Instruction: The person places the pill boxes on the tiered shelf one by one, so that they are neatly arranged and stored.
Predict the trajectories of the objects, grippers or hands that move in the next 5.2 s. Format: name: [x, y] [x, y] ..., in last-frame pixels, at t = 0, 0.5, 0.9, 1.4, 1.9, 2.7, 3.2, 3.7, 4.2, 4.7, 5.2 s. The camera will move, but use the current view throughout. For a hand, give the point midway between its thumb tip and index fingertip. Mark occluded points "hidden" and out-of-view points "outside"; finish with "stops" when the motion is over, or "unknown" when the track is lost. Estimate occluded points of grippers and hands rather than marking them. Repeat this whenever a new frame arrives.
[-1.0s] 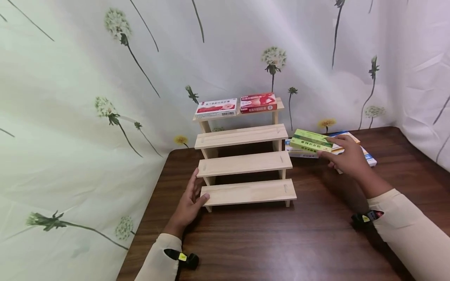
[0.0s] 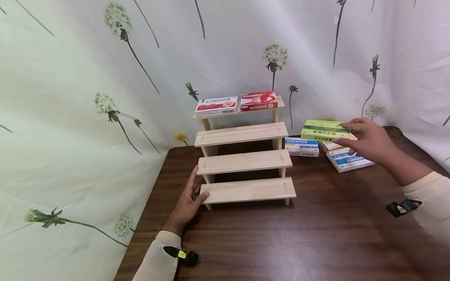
green pill box: [326, 130] [327, 125] [321, 128] [305, 130] [286, 134] [256, 132] [238, 136] [223, 139] [218, 137] [214, 137] [215, 135]
right hand: [328, 133] [330, 128] [323, 130] [308, 132] [289, 134] [259, 133] [240, 135] [225, 136] [219, 134] [216, 133] [215, 132]

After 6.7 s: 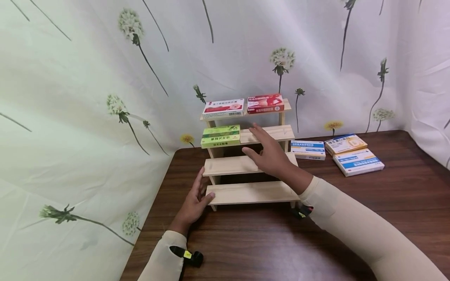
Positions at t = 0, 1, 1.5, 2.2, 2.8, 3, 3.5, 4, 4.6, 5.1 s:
right hand: [238, 139] [278, 147] [315, 144] [351, 145] [363, 152] [366, 152] [372, 155] [363, 156] [360, 162] [357, 167]

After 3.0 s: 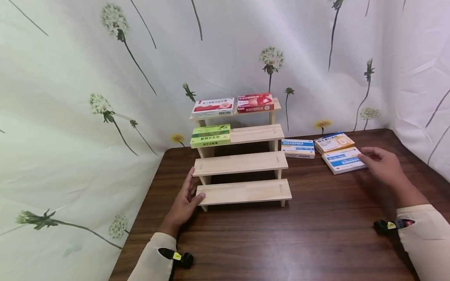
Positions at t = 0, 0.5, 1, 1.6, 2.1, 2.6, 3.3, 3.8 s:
right hand: [354, 151] [359, 153] [351, 155] [347, 160] [345, 165] [340, 161] [342, 162] [344, 161]

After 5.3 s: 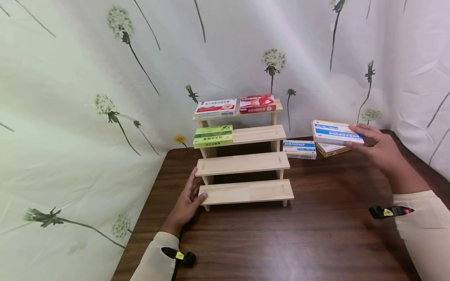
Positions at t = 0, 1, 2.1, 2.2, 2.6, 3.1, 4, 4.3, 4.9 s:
white and blue pill box: [337, 133] [300, 127] [264, 131] stops
right hand: [338, 135] [300, 126] [265, 129] [264, 129] [262, 129] [261, 130] [280, 127] [287, 127] [294, 129]

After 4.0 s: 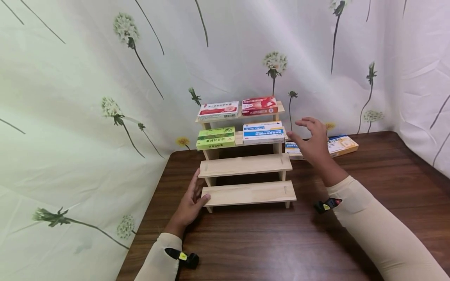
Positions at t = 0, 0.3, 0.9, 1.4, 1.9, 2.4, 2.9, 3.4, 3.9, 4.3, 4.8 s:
right hand: [282, 128] [289, 128] [296, 130] [298, 136] [297, 145] [299, 148] [299, 152] stops

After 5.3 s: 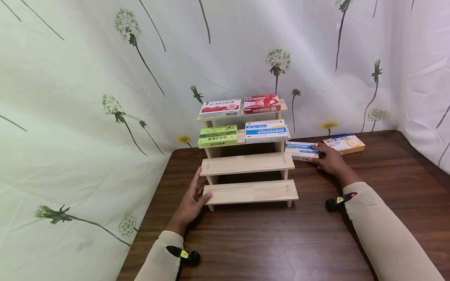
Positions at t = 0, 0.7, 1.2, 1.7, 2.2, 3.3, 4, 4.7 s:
white and blue pill box: [302, 151] [301, 148] [302, 146] [306, 146] [311, 143] [313, 155] [300, 162] [278, 161]
right hand: [301, 151] [301, 150] [301, 146] [305, 146] [311, 144] [315, 156] [303, 163] [281, 162]

